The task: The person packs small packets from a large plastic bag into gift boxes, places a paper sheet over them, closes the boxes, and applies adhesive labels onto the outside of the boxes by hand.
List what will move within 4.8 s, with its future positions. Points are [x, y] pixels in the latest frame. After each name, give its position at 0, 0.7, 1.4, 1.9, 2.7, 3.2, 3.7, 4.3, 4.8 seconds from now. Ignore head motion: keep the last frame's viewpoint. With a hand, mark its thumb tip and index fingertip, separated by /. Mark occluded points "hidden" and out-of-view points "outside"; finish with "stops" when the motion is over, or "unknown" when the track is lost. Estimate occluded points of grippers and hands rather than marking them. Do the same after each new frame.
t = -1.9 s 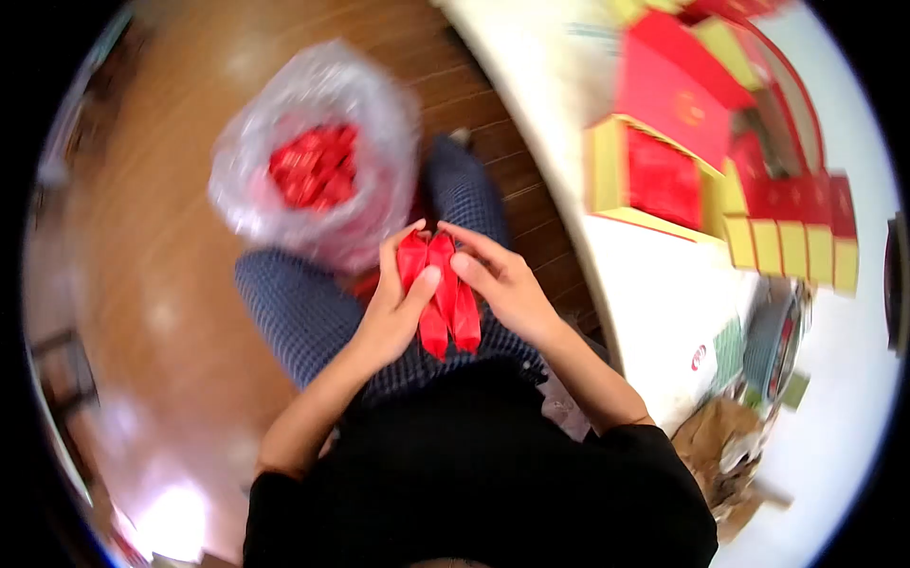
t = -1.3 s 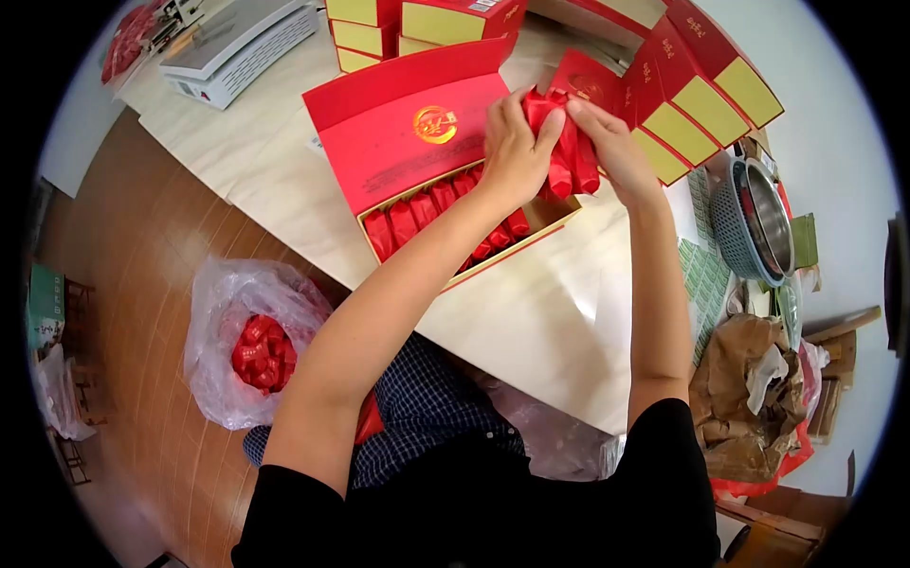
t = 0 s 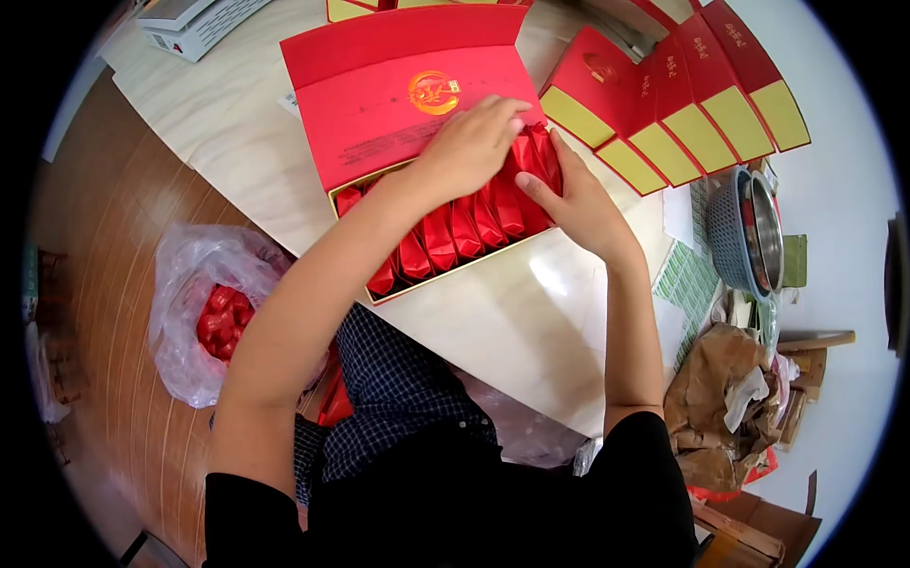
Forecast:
bunch of red foil packets: [526, 182] [499, 194] hidden hidden hidden [537, 185] stops
small stack of red foil packets: hidden hidden hidden hidden [187, 342] [233, 375] [261, 385] [379, 244] [610, 127]
red and gold gift box: [448, 220] [436, 214] [462, 203] stops
left hand: [517, 124]/[524, 109] [373, 227]/[331, 181] [180, 341]/[177, 329] [157, 374]/[155, 367] [159, 336]/[173, 316] [231, 382]/[208, 348] [284, 394]/[231, 339] [284, 247]/[350, 149] [552, 144]/[558, 144]
right hand: [525, 172]/[556, 133] [482, 149]/[520, 150] [237, 239]/[237, 211] [257, 331]/[246, 325] [188, 344]/[196, 343] [216, 348]/[213, 336] [236, 351]/[236, 345] [363, 293]/[403, 200] [607, 112]/[643, 72]

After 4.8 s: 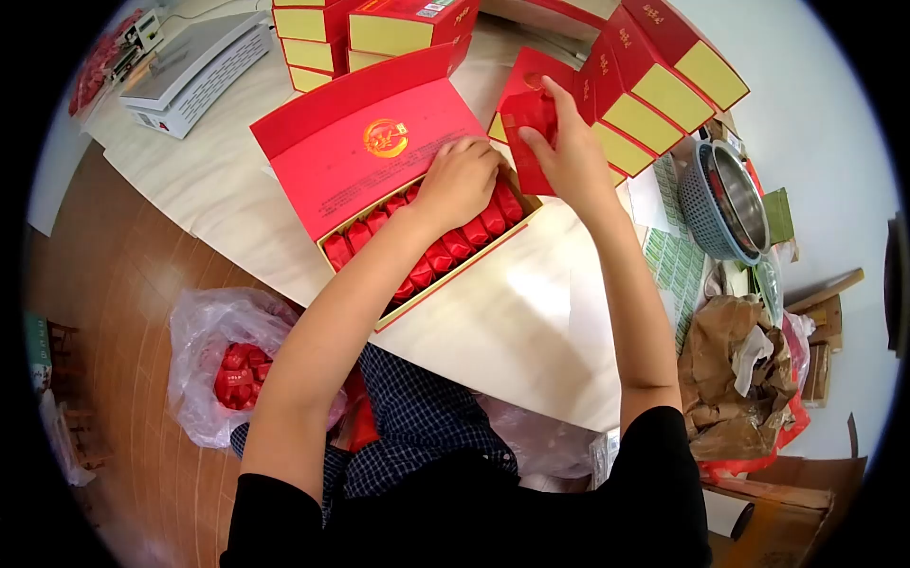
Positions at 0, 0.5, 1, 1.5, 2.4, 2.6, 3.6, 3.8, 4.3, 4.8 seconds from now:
small stack of red foil packets: [530, 142] [515, 174] [505, 194] [518, 196] [511, 219] stops
translucent paper sheet with red logo: [604, 312] [604, 312] [604, 312] [604, 312] [604, 312] [604, 312] [616, 312] [616, 313] [615, 314] [505, 313]
left hand: [492, 170]/[499, 168] [476, 175]/[477, 169] [463, 160]/[463, 155] [465, 234]/[461, 183] [483, 280]/[486, 225] [480, 273]/[485, 231] unknown
right hand: [528, 129]/[552, 81] [503, 160]/[501, 129] [477, 148]/[489, 127] [492, 146]/[480, 156] [592, 240]/[595, 230] [639, 282]/[638, 277] [624, 288]/[625, 280] [622, 288]/[623, 282] [627, 292]/[628, 292] [560, 301]/[552, 293]

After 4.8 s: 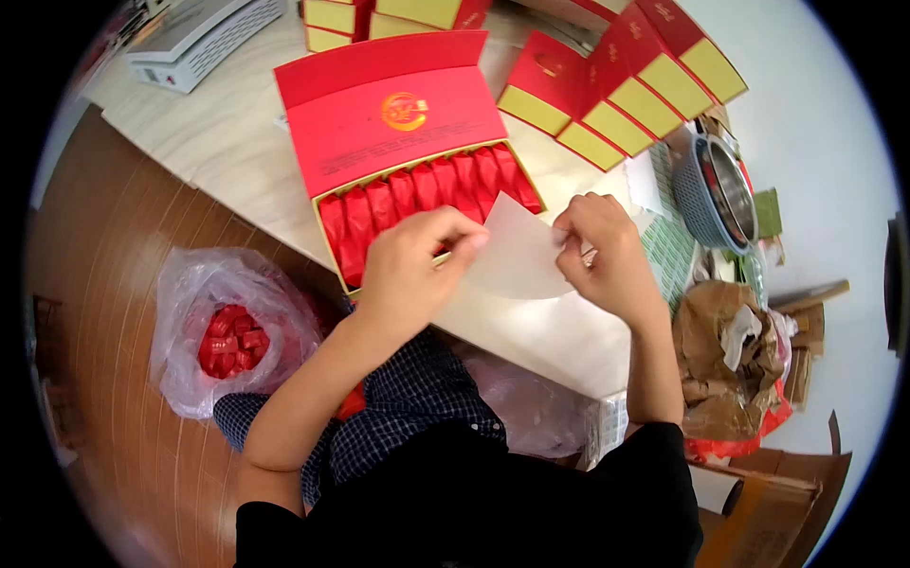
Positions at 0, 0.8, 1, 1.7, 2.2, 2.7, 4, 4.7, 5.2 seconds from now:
translucent paper sheet with red logo: [520, 256] [435, 211] [429, 209] [426, 211] hidden hidden hidden hidden hidden
left hand: [483, 246]/[475, 232] [344, 204]/[331, 176] [333, 209]/[317, 178] [321, 209]/[296, 177] [249, 134]/[304, 122] [426, 276]/[407, 195] [309, 140]/[288, 122] [299, 148]/[283, 123] unknown
right hand: [576, 245]/[570, 235] [517, 147]/[520, 152] [499, 142]/[504, 146] [517, 132]/[513, 138] [572, 107]/[521, 108] [507, 153]/[488, 168] [311, 127]/[297, 118] [299, 122]/[285, 117] [300, 130]/[297, 130]

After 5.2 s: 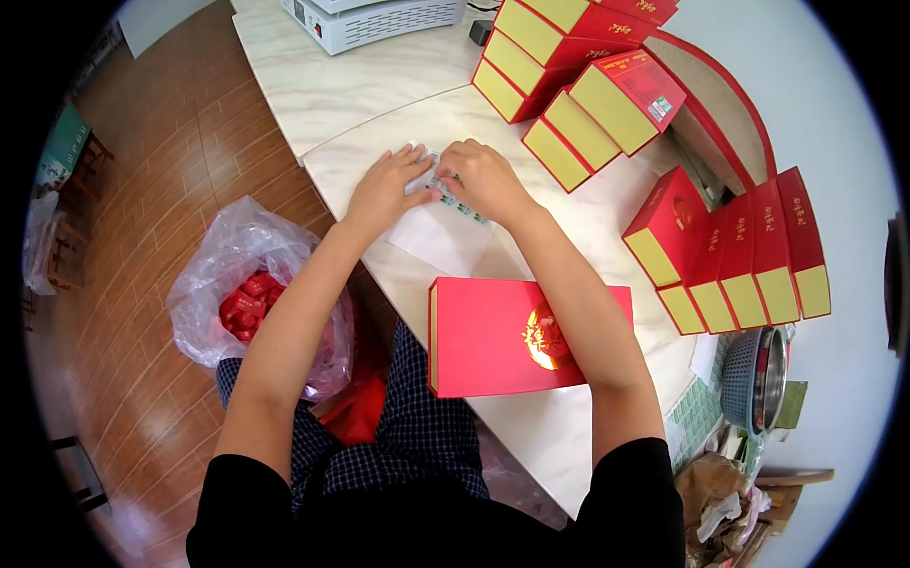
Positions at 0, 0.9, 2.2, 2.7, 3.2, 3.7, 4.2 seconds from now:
red and gold gift box: [529, 335] [529, 335] [530, 351] [536, 365] stops
white QR code label: hidden hidden [496, 302] [469, 332] [463, 333] stops
right hand: [448, 180]/[445, 178] [441, 175]/[440, 169] [510, 303]/[515, 293] [484, 326]/[485, 290] [479, 332]/[479, 293] [478, 334]/[477, 296] [475, 333]/[471, 292]

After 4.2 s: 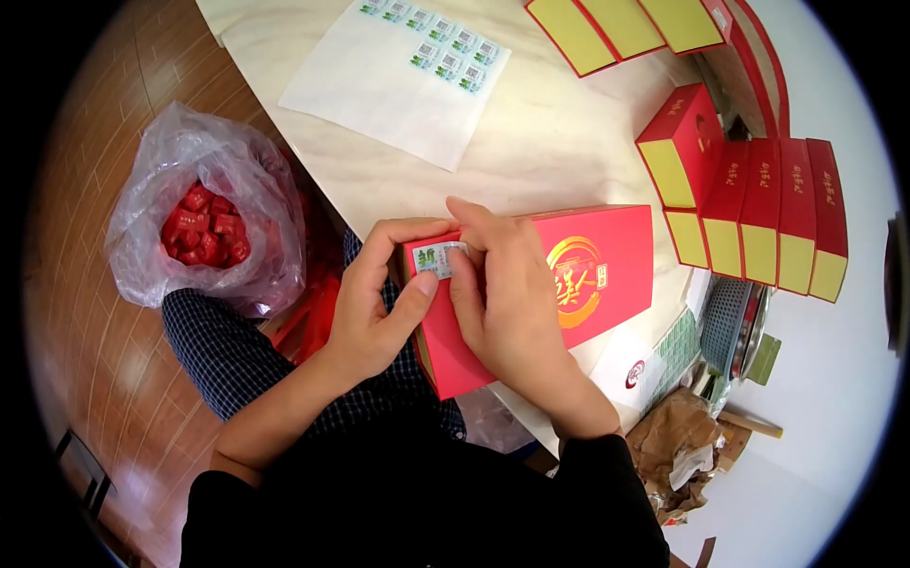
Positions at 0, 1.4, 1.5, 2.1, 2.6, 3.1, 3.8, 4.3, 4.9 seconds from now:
red and gold gift box: [526, 291] [575, 284] [698, 268] [542, 241] [531, 234] stops
left hand: [433, 276]/[436, 224] [271, 366]/[344, 263] [310, 404]/[344, 272] [459, 359]/[476, 311] [462, 342]/[470, 301] [462, 341]/[467, 299] [458, 339]/[465, 300] [460, 341]/[467, 302] [452, 333]/[465, 299]
right hand: [458, 260]/[457, 203] [564, 440]/[685, 437] [714, 467]/[761, 402] [707, 309]/[710, 312] [696, 308]/[698, 315] [697, 299]/[700, 317] [699, 302]/[702, 315] [700, 304]/[707, 310] [673, 305]/[695, 301]

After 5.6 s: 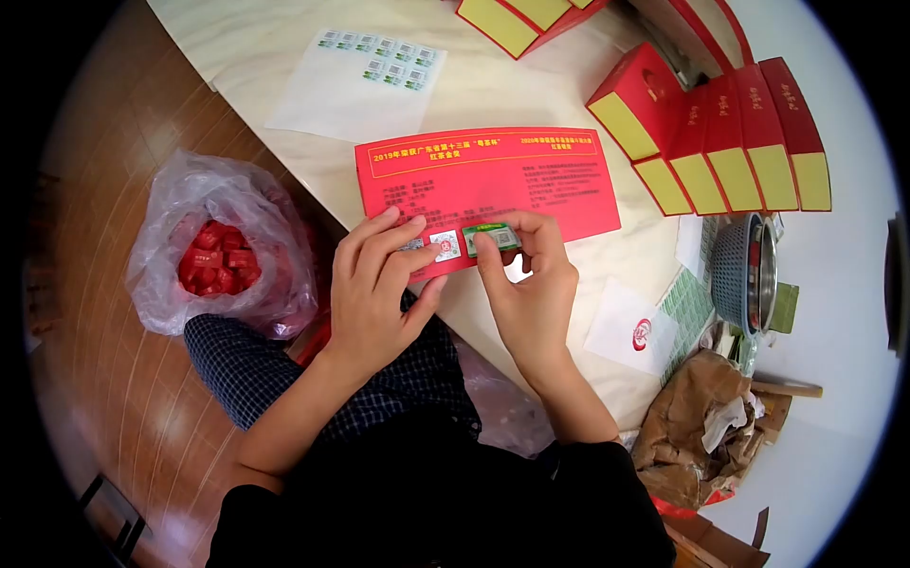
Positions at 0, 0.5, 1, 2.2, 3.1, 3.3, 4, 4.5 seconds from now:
red and gold gift box: [486, 199] [483, 198] [484, 197] [485, 196] [486, 196] [484, 199] [502, 211] [582, 213]
green QR code label: [492, 239] [584, 216] [499, 239] [490, 239] [489, 237] [492, 239] [504, 246] [633, 257]
left hand: [431, 279]/[431, 250] [430, 280]/[427, 251] [429, 280]/[428, 250] [430, 280]/[430, 250] [446, 307]/[468, 240] [489, 306]/[505, 230] [404, 175]/[402, 148] [464, 282]/[489, 231]
right hand: [478, 240]/[499, 224] [582, 228]/[586, 206] [492, 237]/[506, 225] [481, 235]/[495, 227] [553, 210]/[564, 199] [626, 212]/[610, 202] [494, 295]/[516, 262] [627, 328]/[621, 270]

